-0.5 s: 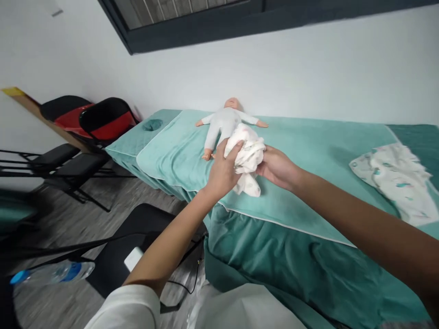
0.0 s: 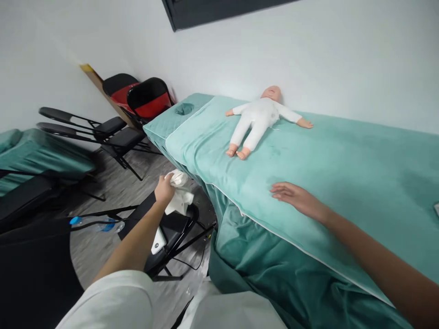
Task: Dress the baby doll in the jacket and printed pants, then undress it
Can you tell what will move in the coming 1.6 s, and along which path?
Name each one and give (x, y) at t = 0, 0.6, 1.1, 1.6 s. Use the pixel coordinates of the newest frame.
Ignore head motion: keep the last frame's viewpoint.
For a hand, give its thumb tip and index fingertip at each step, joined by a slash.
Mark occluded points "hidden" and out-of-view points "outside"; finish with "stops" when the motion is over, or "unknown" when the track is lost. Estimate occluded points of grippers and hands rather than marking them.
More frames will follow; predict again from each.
crumpled cream baby garment: (178, 190) (163, 222) stops
left hand: (170, 185)/(173, 175) (163, 223)/(165, 211) (170, 225)/(170, 212) (162, 226)/(168, 209)
right hand: (275, 194)/(272, 188) (315, 195)/(307, 191) (315, 199)/(309, 196) (312, 200)/(305, 198)

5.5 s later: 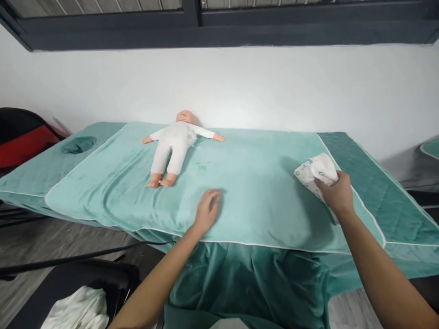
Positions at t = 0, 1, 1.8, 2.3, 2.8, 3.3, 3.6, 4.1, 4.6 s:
white printed baby jacket: hidden (244, 187) (249, 186) (252, 186) (252, 185) (254, 183) (254, 177) (240, 168) (255, 173)
white printed baby pants: hidden (259, 168) (289, 178) (307, 184) (333, 183) (346, 195) stops
left hand: (218, 198)/(221, 194) (233, 177)/(234, 183) (223, 174)/(229, 174) (228, 176)/(232, 174) (229, 175)/(234, 173) (260, 164)/(260, 165) (249, 142)/(253, 140) (220, 140)/(231, 135) (204, 152)/(206, 150)

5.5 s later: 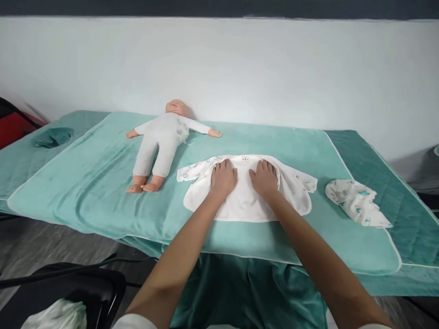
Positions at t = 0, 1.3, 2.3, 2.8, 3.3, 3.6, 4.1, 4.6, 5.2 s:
white printed baby jacket: (245, 188) (247, 171) (250, 171) (255, 171) (253, 171) (252, 170) (250, 171) (253, 171) (247, 168)
left hand: (236, 170)/(232, 161) (240, 175)/(233, 164) (200, 180)/(199, 179) (231, 188)/(232, 188) (205, 184)/(203, 178) (218, 187)/(221, 183) (218, 185)/(222, 181) (223, 185)/(226, 181) (279, 185)/(268, 172)
right hand: (252, 170)/(259, 162) (251, 169)/(254, 160) (222, 152)/(226, 146) (240, 151)/(241, 149) (223, 152)/(221, 147) (221, 175)/(217, 164) (303, 167)/(308, 165) (292, 161)/(293, 157) (288, 170)/(278, 165)

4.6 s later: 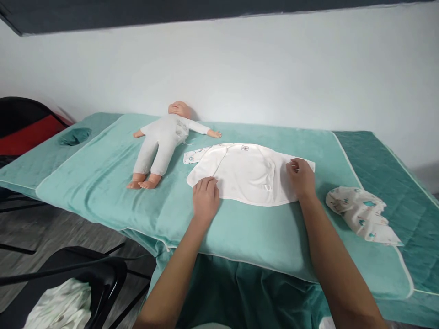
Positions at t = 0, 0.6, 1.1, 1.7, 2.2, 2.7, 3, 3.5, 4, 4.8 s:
white printed baby jacket: (247, 174) (239, 170) (240, 169) (236, 168) (237, 171) (241, 172) (241, 173) (239, 173) (231, 173) (217, 173)
left hand: (215, 187)/(218, 182) (269, 189)/(261, 175) (257, 187)/(253, 175) (254, 190)/(253, 179) (261, 193)/(265, 183) (294, 207)/(299, 200) (292, 212)/(296, 211) (281, 224)/(287, 224) (168, 182)/(177, 182) (149, 132)/(161, 141)
right hand: (290, 165)/(291, 160) (279, 174)/(271, 169) (268, 175)/(264, 171) (242, 165)/(251, 164) (262, 154)/(263, 157) (284, 152)/(284, 148) (267, 159)/(265, 152) (257, 172)/(261, 159) (240, 189)/(243, 171) (171, 112)/(181, 114)

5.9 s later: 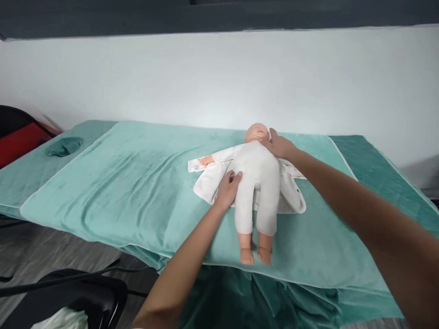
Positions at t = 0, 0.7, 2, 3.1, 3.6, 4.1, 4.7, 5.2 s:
white printed baby jacket: (230, 175) (228, 186) (229, 184) (227, 178) (239, 177) (242, 177) (263, 178) (273, 184)
baby doll: (257, 166) (258, 167) (262, 167) (253, 164) (249, 168) (251, 166) (242, 164) (242, 164)
left hand: (241, 172)/(239, 172) (224, 169)/(225, 166) (213, 162)/(214, 162) (230, 152)/(229, 151) (253, 152)/(252, 152) (249, 148)/(254, 146) (278, 158)/(283, 156) (272, 153)/(278, 153)
right hand: (260, 140)/(268, 133) (223, 160)/(224, 154) (223, 159)/(227, 154) (272, 156)/(275, 150) (265, 161)/(264, 150) (267, 162)/(267, 153) (320, 167)/(315, 165) (290, 168)/(299, 172)

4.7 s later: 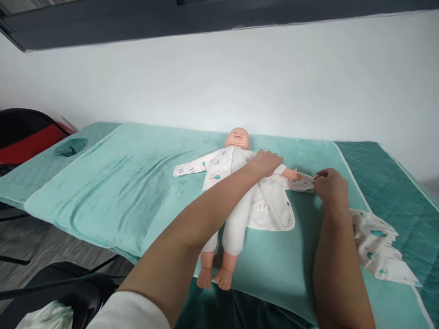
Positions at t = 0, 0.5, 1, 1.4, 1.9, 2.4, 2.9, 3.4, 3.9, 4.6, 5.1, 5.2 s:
white printed baby jacket: (254, 187) (261, 195) (276, 188) (273, 192) (246, 177) (228, 178) (226, 180) (223, 179) (227, 180) (235, 178) (233, 181) (232, 181)
baby doll: (232, 171) (231, 172) (227, 169) (228, 171) (230, 178) (227, 181) stops
left hand: (269, 167)/(276, 165) (262, 161)/(269, 161) (256, 162)/(262, 162) (260, 166)/(265, 160) (242, 154)/(247, 155) (209, 168)/(212, 167) (201, 189)/(204, 190) (199, 190)/(199, 206) (199, 194)/(201, 199) (210, 212)/(212, 200) (197, 214)/(200, 204) (196, 215)/(198, 203)
right hand: (317, 179)/(313, 176) (282, 179)/(291, 184) (318, 163)/(323, 172) (311, 165)/(309, 171) (263, 204)/(252, 180) (245, 198)/(242, 179) (233, 169)/(241, 163) (232, 153)/(233, 159) (245, 212)/(253, 197) (254, 211)/(259, 211) (261, 216)/(266, 206) (259, 217)/(263, 200)

